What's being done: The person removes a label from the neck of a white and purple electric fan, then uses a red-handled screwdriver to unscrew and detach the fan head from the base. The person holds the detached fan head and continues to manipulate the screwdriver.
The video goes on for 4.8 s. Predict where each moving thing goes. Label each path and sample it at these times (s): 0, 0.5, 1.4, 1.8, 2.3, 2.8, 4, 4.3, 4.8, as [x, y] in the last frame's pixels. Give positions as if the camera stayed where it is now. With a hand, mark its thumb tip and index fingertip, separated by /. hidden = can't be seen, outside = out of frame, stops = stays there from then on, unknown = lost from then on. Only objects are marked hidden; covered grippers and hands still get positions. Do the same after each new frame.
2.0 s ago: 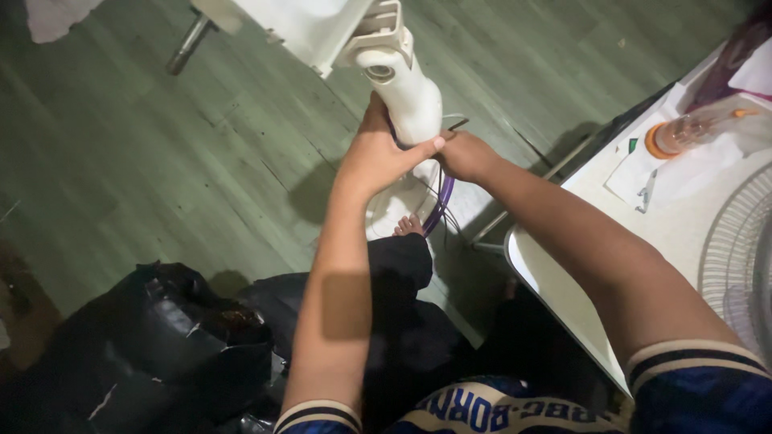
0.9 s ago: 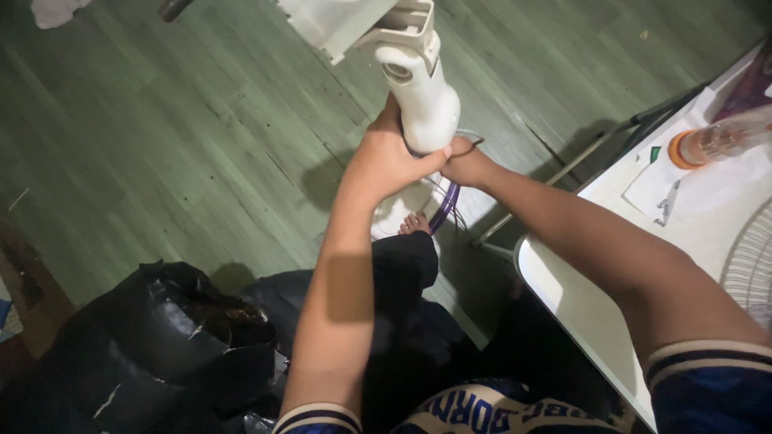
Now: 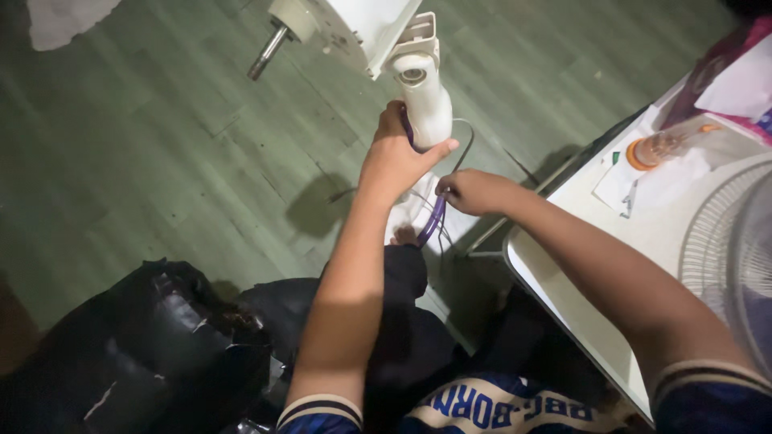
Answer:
white and purple stand fan: [426, 111] [435, 109] [417, 109] [406, 99] [423, 103] [420, 88] [386, 87] [382, 84] [404, 124]
red-handled screwdriver: hidden [536, 259] [632, 310] [656, 265] [635, 215] [643, 221] [659, 222] [630, 222] [629, 214]
left hand: [454, 146]/[407, 106] [421, 123]/[385, 83] [407, 116]/[370, 98] [419, 111]/[392, 68] [444, 116]/[412, 81] [443, 88]/[399, 66] [405, 62]/[343, 63] [404, 59]/[343, 62] [424, 122]/[380, 119]
right hand: [449, 196]/[439, 193] [540, 230]/[521, 214] [625, 308]/[619, 295] [639, 261]/[650, 241] [626, 208]/[634, 202] [634, 212]/[641, 205] [652, 211]/[654, 199] [614, 211]/[622, 205] [618, 206]/[623, 201]

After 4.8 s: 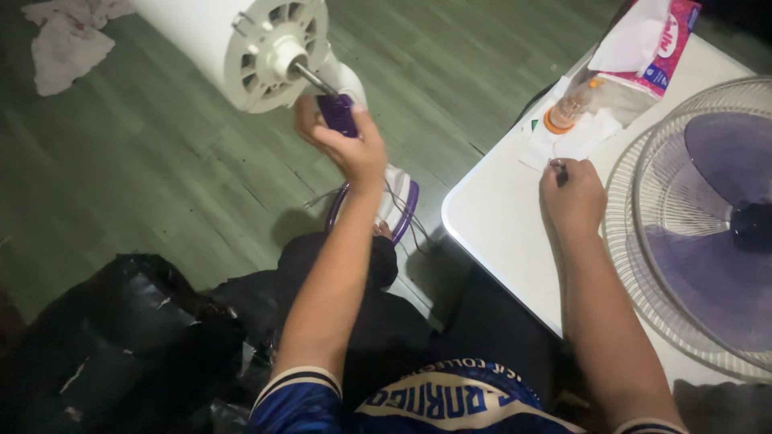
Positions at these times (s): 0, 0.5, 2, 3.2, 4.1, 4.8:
red-handled screwdriver: [561, 174] [567, 169] [512, 214] [407, 190] [418, 185] [398, 176]
small metal screw: hidden hidden [472, 194] [382, 168] [395, 167] [351, 145]
left hand: [359, 106]/[320, 106] [443, 162]/[431, 130] [465, 205]/[462, 185] [360, 161]/[373, 147] [383, 169]/[384, 148] [337, 141]/[352, 128]
right hand: [551, 168]/[555, 163] [555, 169]/[564, 162] [482, 200]/[495, 199] [403, 190]/[394, 165] [419, 190]/[429, 183] [395, 186]/[395, 153]

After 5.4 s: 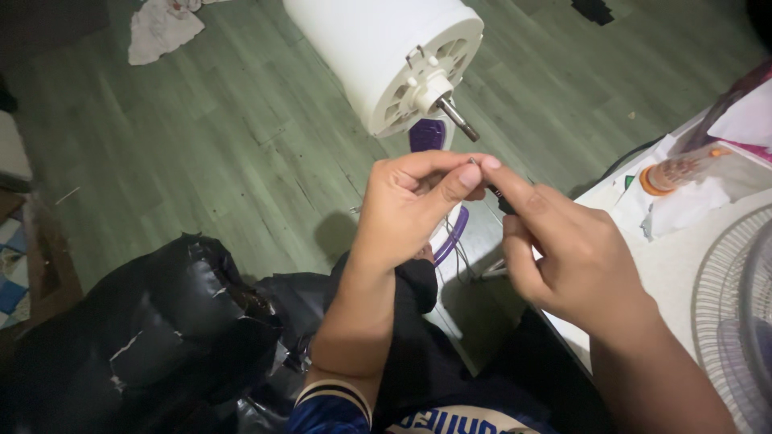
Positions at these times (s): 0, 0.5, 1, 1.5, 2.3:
white and purple stand fan: [429, 133] [429, 133] [429, 133] [431, 144] [431, 152]
red-handled screwdriver: [507, 206] [496, 198] [502, 196] [488, 147] [478, 130]
small metal screw: [473, 163] [459, 153] [471, 154] [452, 104] [444, 84]
left hand: [470, 171]/[483, 158] [459, 170]/[472, 159] [465, 174]/[468, 161] [407, 123]/[334, 80] [389, 90]/[341, 48]
right hand: [515, 223]/[488, 157] [503, 215]/[479, 152] [511, 210]/[487, 147] [497, 165]/[468, 101] [487, 142]/[458, 85]

